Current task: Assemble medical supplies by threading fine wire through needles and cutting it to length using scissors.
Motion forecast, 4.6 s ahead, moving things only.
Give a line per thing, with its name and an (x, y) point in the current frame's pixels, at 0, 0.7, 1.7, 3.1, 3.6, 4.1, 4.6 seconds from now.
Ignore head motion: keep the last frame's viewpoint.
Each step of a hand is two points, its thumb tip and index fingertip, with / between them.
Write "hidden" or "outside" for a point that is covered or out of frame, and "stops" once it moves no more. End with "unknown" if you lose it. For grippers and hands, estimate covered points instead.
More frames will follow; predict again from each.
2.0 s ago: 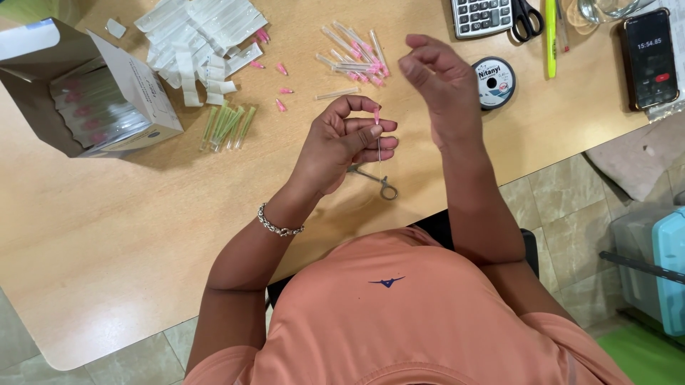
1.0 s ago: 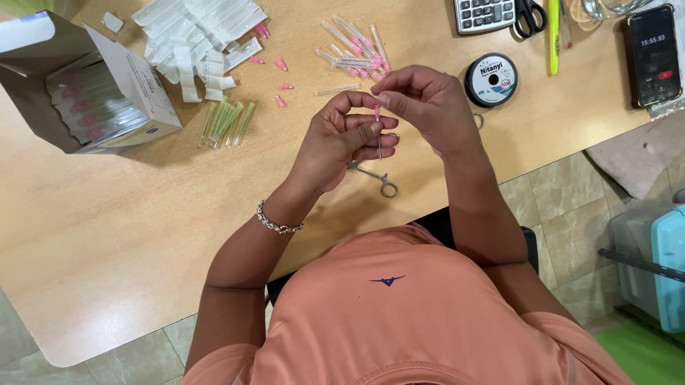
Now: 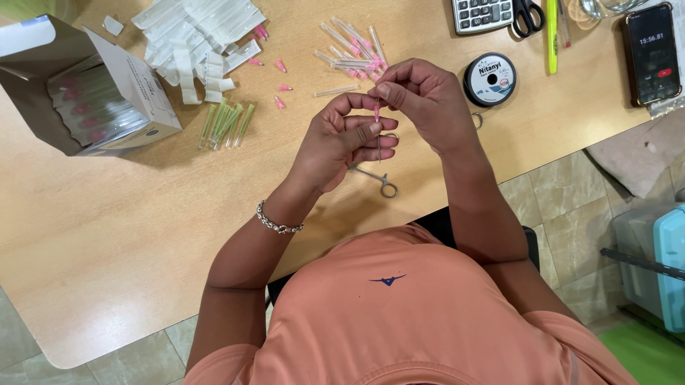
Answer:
thin steel needle: (379, 144) (373, 142) (326, 88) (364, 89) (361, 96) (362, 98) (366, 101)
pink needle hub: (377, 112) (368, 108) (295, 86) (330, 100) (331, 106) (333, 109) (340, 111)
steel forceps: (372, 175) (372, 175) (381, 167) (366, 138) (371, 141) (368, 143) (362, 142)
left hand: (380, 127)/(377, 109) (371, 119)/(367, 103) (308, 87)/(295, 78) (340, 105)/(330, 88) (333, 108)/(335, 105) (335, 109)/(336, 111) (339, 112)/(339, 115)
right hand: (379, 88)/(381, 83) (387, 84)/(378, 83) (385, 184)/(392, 163) (343, 180)/(357, 175) (351, 181)/(368, 175) (351, 186)/(365, 179) (348, 184)/(363, 180)

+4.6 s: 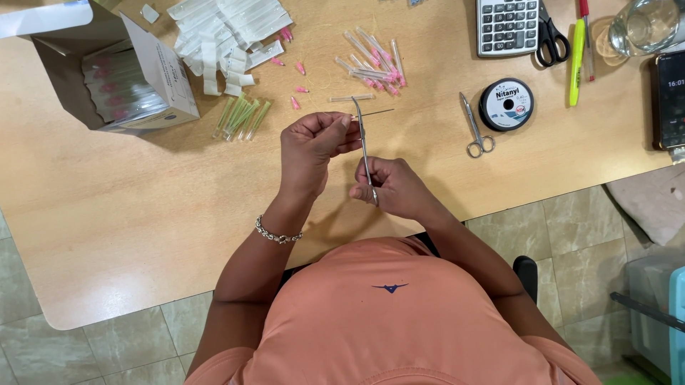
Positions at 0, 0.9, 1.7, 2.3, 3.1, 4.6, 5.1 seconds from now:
thin steel needle: (375, 112) (378, 110) (378, 111) (378, 111) (386, 109) (391, 126) (451, 118)
steel forceps: (365, 151) (367, 149) (367, 150) (369, 151) (371, 148) (376, 172) (376, 172)
left hand: (347, 119)/(347, 122) (350, 116)/(350, 122) (352, 116)/(350, 122) (350, 119)/(354, 121) (360, 115)/(358, 121) (364, 133)/(369, 136) (347, 133)/(350, 133)
right hand: (348, 191)/(363, 188) (349, 187)/(367, 189) (350, 188)/(369, 188) (354, 184)/(370, 189) (350, 180)/(367, 187) (380, 148)/(385, 129) (425, 128)/(433, 131)

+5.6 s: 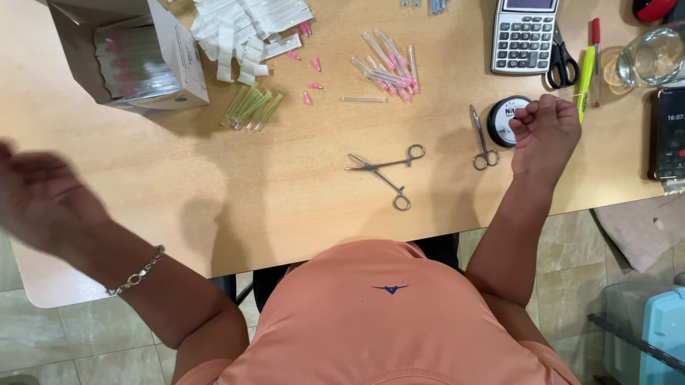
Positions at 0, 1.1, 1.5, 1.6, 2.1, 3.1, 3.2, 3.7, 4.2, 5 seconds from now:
thin steel needle: (573, 98) hidden hidden (370, 128) (355, 123) (357, 130) stops
left hand: (9, 152)/(8, 152) (374, 137)/(376, 134) (369, 140)/(371, 135) (369, 137)/(369, 132) (354, 131)/(353, 128) (357, 136)/(355, 133) stops
right hand: (546, 97)/(544, 101) (387, 127)/(392, 135) (384, 135)/(387, 128) (393, 133)/(396, 119) (374, 117)/(372, 118) (363, 111)/(364, 119) (366, 108)/(367, 115) (368, 111)/(369, 117) (365, 113)/(368, 119) (485, 162)/(493, 152)

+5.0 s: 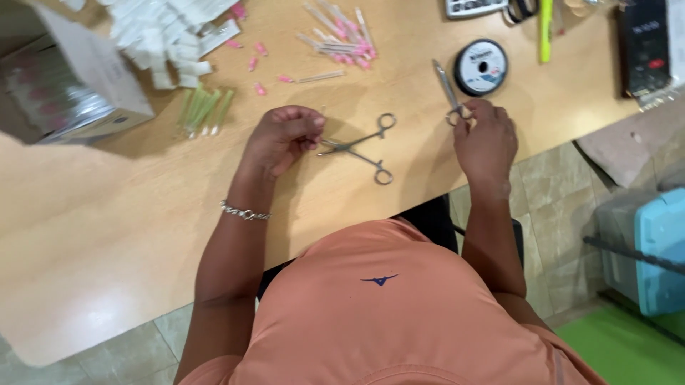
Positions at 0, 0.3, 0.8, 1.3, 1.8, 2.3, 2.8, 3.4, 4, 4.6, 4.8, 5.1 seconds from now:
small steel scissors: (449, 93) (438, 115) (430, 126) (424, 120) (370, 172) (341, 163) (339, 162) (339, 160) (394, 109) (434, 98) stops
right hand: (459, 118)/(465, 106) (460, 122)/(467, 101) (455, 123)/(458, 108) (452, 124)/(449, 114) (385, 196)/(387, 183) (356, 188)/(363, 182) (358, 188)/(368, 186) (358, 186)/(366, 185) (410, 144)/(407, 125) (351, 106)/(354, 101) (323, 102)/(323, 101) (322, 101)/(325, 105)

